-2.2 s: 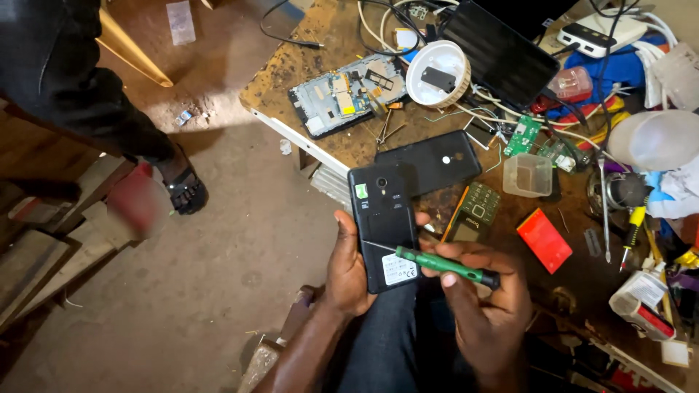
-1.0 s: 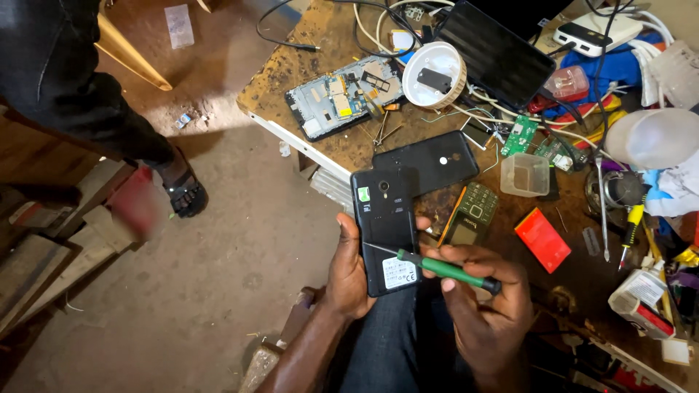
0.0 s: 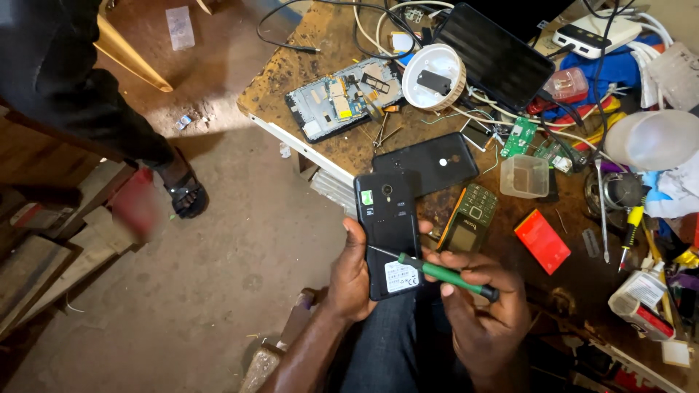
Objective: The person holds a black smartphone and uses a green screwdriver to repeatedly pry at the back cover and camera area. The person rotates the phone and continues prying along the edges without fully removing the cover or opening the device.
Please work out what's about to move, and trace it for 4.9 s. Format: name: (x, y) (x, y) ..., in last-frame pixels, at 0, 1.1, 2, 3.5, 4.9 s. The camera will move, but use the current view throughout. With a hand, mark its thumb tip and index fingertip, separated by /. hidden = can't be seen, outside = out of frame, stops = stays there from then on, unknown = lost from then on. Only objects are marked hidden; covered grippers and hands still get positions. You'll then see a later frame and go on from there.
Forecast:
black smartphone with white and green stickers: (389, 235) (392, 237) (396, 238) (400, 247) (398, 239)
green screwdriver: (437, 272) (441, 281) (435, 291) (448, 291) (461, 290)
left hand: (347, 221)/(430, 227) (342, 229)/(433, 229) (347, 234)/(432, 229) (375, 236)/(423, 236) (372, 238)/(420, 225)
right hand: (447, 288)/(466, 280) (452, 297)/(475, 295) (456, 313)/(467, 314) (443, 292)/(459, 291) (462, 289)/(459, 282)

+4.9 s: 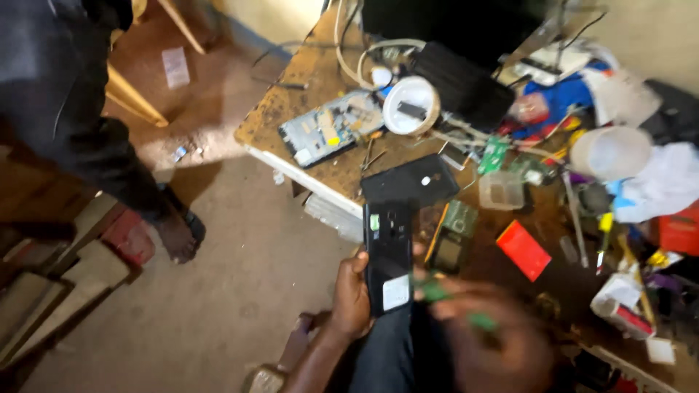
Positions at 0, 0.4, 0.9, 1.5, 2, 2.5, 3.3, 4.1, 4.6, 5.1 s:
black smartphone with white and green stickers: (389, 257) (373, 248) (336, 231) (343, 232) (346, 233) (350, 234) (352, 236) (366, 245) stops
green screwdriver: (448, 299) (484, 249) (450, 214) (422, 199) (422, 197) (425, 196) (434, 200) (456, 255) stops
left hand: (364, 257)/(408, 243) (347, 244)/(395, 229) (311, 239)/(354, 210) (318, 238)/(364, 215) (321, 237)/(365, 213) (324, 238)/(371, 216) (326, 238)/(378, 218) (334, 241)/(387, 223) (336, 242)/(391, 224) (337, 243)/(393, 225)
right hand: (448, 299)/(446, 292) (485, 250)/(498, 252) (459, 218)/(467, 219) (430, 206)/(433, 198) (432, 205)/(432, 196) (434, 203)/(436, 196) (445, 208)/(449, 202) (472, 268)/(487, 249) (471, 268)/(486, 252) (474, 270)/(488, 255)

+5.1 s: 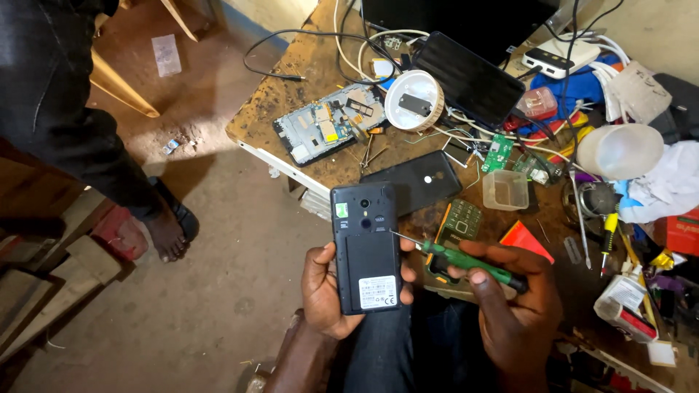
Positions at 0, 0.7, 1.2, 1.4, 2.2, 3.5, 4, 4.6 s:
black smartphone with white and green stickers: (366, 248) (370, 251) (379, 254) (380, 255) (384, 257) (387, 260) (388, 260) (338, 235)
green screwdriver: (459, 259) (463, 263) (461, 271) (463, 266) (464, 264) (462, 263) (457, 261) (428, 207)
left hand: (332, 243)/(391, 224) (337, 246)/(396, 226) (352, 253)/(409, 240) (354, 254)/(408, 241) (360, 255)/(410, 245) (364, 255)/(411, 245) (364, 257)/(411, 254) (311, 240)/(362, 207)
right hand: (475, 272)/(491, 256) (480, 276)/(494, 266) (475, 287)/(479, 270) (476, 280)/(486, 261) (461, 278)/(474, 258) (454, 265)/(474, 252) (450, 265)/(471, 254) (437, 213)/(447, 209)

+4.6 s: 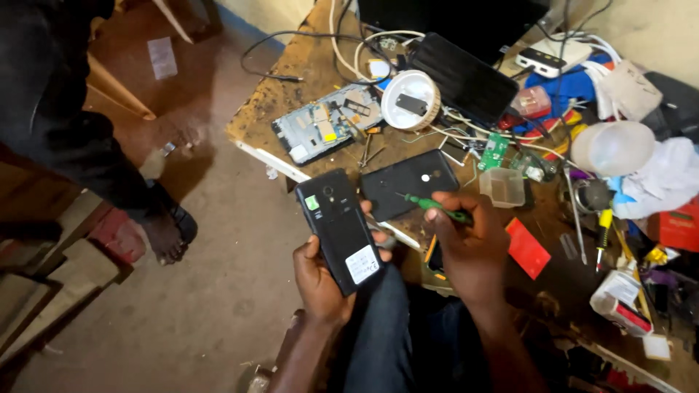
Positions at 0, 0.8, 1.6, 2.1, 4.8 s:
black smartphone with white and green stickers: (340, 231) (344, 233) (361, 241) (362, 241) (423, 295)
green screwdriver: (428, 204) (425, 197) (427, 245) (431, 249) (486, 299)
left hand: (313, 237)/(363, 205) (317, 234)/(364, 206) (328, 241)/(396, 225) (331, 241)/(397, 225) (424, 279)/(431, 264)
right hand: (437, 210)/(446, 206) (436, 205)/(445, 201) (438, 254)/(457, 247) (438, 261)/(457, 250) (482, 311)/(493, 296)

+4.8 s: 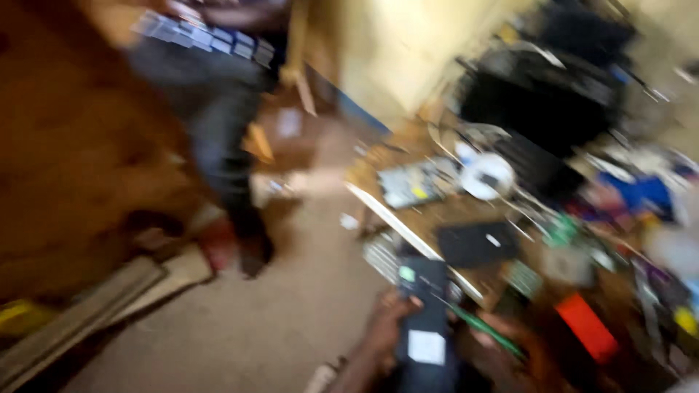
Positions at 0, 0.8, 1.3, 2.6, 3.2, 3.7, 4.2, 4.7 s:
black smartphone with white and green stickers: (424, 322) (378, 315) (367, 314) stops
green screwdriver: (475, 322) (426, 319) (425, 324) (422, 327) (426, 326) (423, 325) (418, 330) (413, 321)
left hand: (424, 307)/(430, 295) (376, 291)/(387, 284) (358, 302)/(369, 290) (368, 298)/(368, 296) (370, 299)/(369, 294) (372, 300)/(371, 291) (374, 303)/(375, 296) (374, 306)/(376, 300)
right hand: (472, 332)/(481, 320) (430, 328)/(442, 321) (429, 334)/(442, 325) (428, 336)/(435, 332) (432, 339)/(443, 332) (429, 337)/(439, 330) (427, 342)/(424, 336) (409, 322)/(413, 314)

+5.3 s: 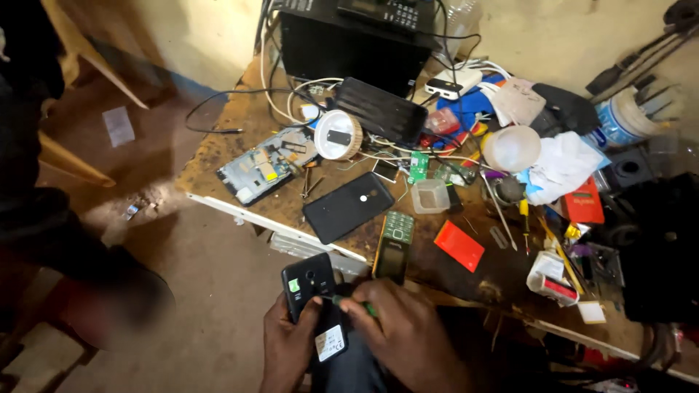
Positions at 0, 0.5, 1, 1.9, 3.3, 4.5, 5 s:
green screwdriver: (360, 306) (352, 306) (353, 308) hidden (369, 217) (372, 314) (372, 316)
left hand: (317, 297)/(318, 295) (319, 300)/(322, 296) (321, 300)/(323, 297) (316, 294)/(320, 287) (316, 293)/(320, 283) (316, 307)/(307, 273) (317, 310)/(310, 272)

